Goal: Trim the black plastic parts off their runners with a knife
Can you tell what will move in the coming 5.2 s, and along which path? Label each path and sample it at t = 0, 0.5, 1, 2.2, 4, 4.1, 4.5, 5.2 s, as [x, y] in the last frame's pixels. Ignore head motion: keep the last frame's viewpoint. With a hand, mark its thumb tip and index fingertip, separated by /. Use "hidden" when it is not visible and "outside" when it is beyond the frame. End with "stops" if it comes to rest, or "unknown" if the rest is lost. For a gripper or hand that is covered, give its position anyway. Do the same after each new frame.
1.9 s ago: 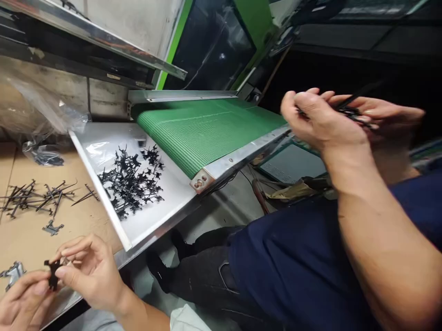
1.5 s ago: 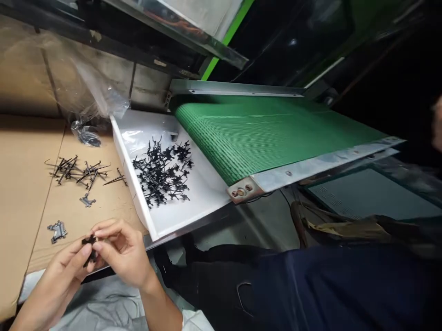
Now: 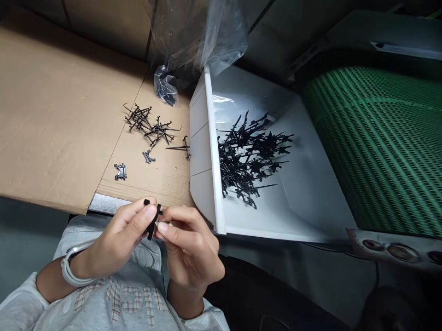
black plastic bracket: [153, 219] [152, 216] [151, 212] [153, 213] [158, 215] [158, 215] [161, 216] [164, 215]
small metal trimming knife: [158, 225] [158, 221] [156, 217] [158, 219] hidden hidden [165, 220] [174, 209]
left hand: [158, 202]/[149, 231] [156, 199]/[150, 228] [155, 193]/[149, 223] [155, 198]/[147, 225] [157, 199]/[148, 227] [158, 198]/[149, 227] [159, 201]/[148, 231] [165, 201]/[155, 231]
right hand: [165, 231]/[151, 226] [162, 227]/[152, 223] stops

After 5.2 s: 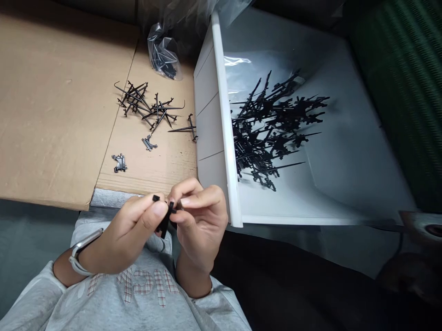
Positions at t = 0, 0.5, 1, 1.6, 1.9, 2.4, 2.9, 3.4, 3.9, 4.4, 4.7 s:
black plastic bracket: [164, 217] [115, 162] stops
black plastic bracket: [149, 143] [149, 143] [148, 141] [131, 154] [137, 166] [139, 179] [145, 187] [153, 183] [170, 188] [162, 191] [155, 186]
small metal trimming knife: [177, 207] [183, 201] [178, 199] [155, 178] [148, 187] [146, 197] [149, 199] [156, 196] [177, 197] [175, 200] [178, 205]
left hand: [165, 197]/[158, 229] [115, 157]/[109, 161] [142, 142]/[146, 145] [143, 167]/[144, 169] [140, 177]/[148, 174] [131, 185]/[145, 181] unknown
right hand: [169, 211]/[182, 212] [181, 185]/[186, 186] [175, 182]/[179, 184] [155, 185]/[150, 181] [152, 193]/[141, 187] [148, 207]/[140, 196] [145, 212]/[139, 201] [152, 207]/[150, 198] [145, 217]/[176, 191] [159, 215]/[175, 195] [183, 195]/[182, 189]

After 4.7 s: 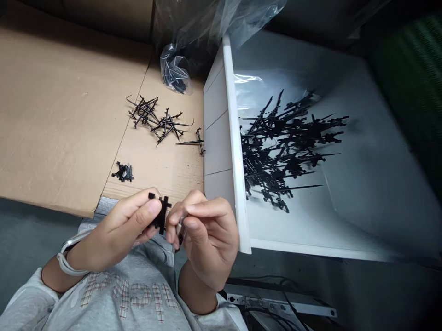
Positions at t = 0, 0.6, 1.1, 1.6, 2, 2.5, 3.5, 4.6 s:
small metal trimming knife: [182, 226] [168, 225] [168, 228] [166, 222] [165, 221] [166, 221] [169, 216] [178, 206]
left hand: [163, 195]/[149, 226] [160, 191]/[157, 227] [172, 196]/[148, 232] [171, 189]/[156, 227] [174, 190]/[156, 226] [173, 188]/[155, 222] [169, 187]/[155, 219] [163, 188]/[153, 218]
right hand: [187, 216]/[186, 211] [147, 234]/[164, 217] [152, 234]/[162, 218] [152, 230]/[160, 215] [152, 227]/[156, 214] [152, 213]/[160, 218] [157, 223]/[158, 214] [166, 202]/[180, 197]

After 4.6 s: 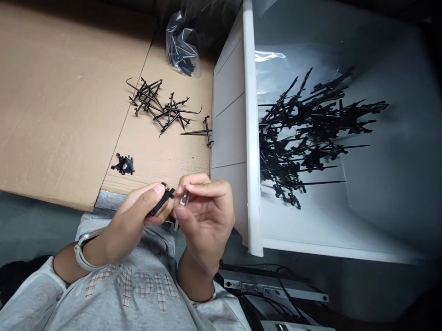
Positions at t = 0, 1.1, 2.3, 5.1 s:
black plastic bracket: [161, 201] [125, 163] hidden hidden
small metal trimming knife: [182, 204] [183, 218] [199, 234] [190, 223]
left hand: [165, 183]/[155, 215] [128, 173]/[126, 184] [134, 166]/[135, 177] unknown
right hand: [169, 200]/[185, 195] [181, 186]/[190, 189] [201, 197]/[195, 195] [171, 185]/[175, 185]

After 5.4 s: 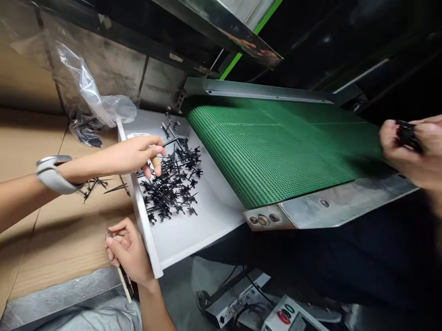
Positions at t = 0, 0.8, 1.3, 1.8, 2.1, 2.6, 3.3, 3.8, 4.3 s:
small metal trimming knife: [122, 271] [92, 262] [91, 268] [94, 259] [89, 258] [75, 259] [72, 264] [64, 267] [63, 266]
black runner with four brackets: [164, 147] [66, 235] [46, 258] [28, 253] [23, 241] [74, 236] [37, 233] [38, 239] [43, 236]
left hand: [159, 150]/[158, 160] [67, 245]/[73, 250] [61, 248]/[78, 254] [26, 250]/[60, 252] [32, 227]/[57, 241] [64, 241]/[55, 266] [35, 225]/[45, 241] [33, 235]/[53, 246] [31, 234]/[50, 241]
right hand: [101, 238]/[113, 233] [97, 230]/[110, 225] [96, 232]/[110, 229] [97, 230]/[106, 224] [92, 232]/[98, 226] [64, 256]/[81, 237] [81, 239]/[80, 236] [70, 252]/[69, 251] [73, 255]/[74, 255]

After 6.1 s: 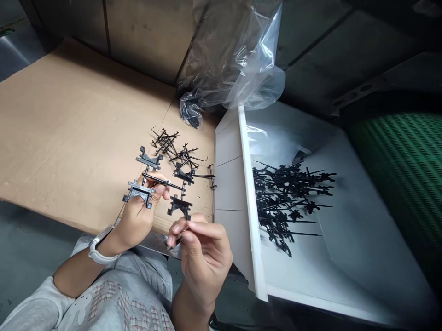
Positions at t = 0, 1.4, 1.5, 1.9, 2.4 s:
small metal trimming knife: [180, 236] [193, 239] [198, 235] [196, 235] [187, 229]
black runner with four brackets: [164, 183] [162, 212] [165, 212] [166, 209] [160, 200]
left hand: [174, 180]/[163, 185] [167, 210]/[169, 210] [170, 210]/[173, 214] [171, 206]/[174, 211] [170, 201]/[167, 205]
right hand: [186, 229]/[189, 228] [197, 230]/[207, 225] [190, 232]/[207, 227] [181, 229]/[201, 225] [171, 231]/[191, 222]

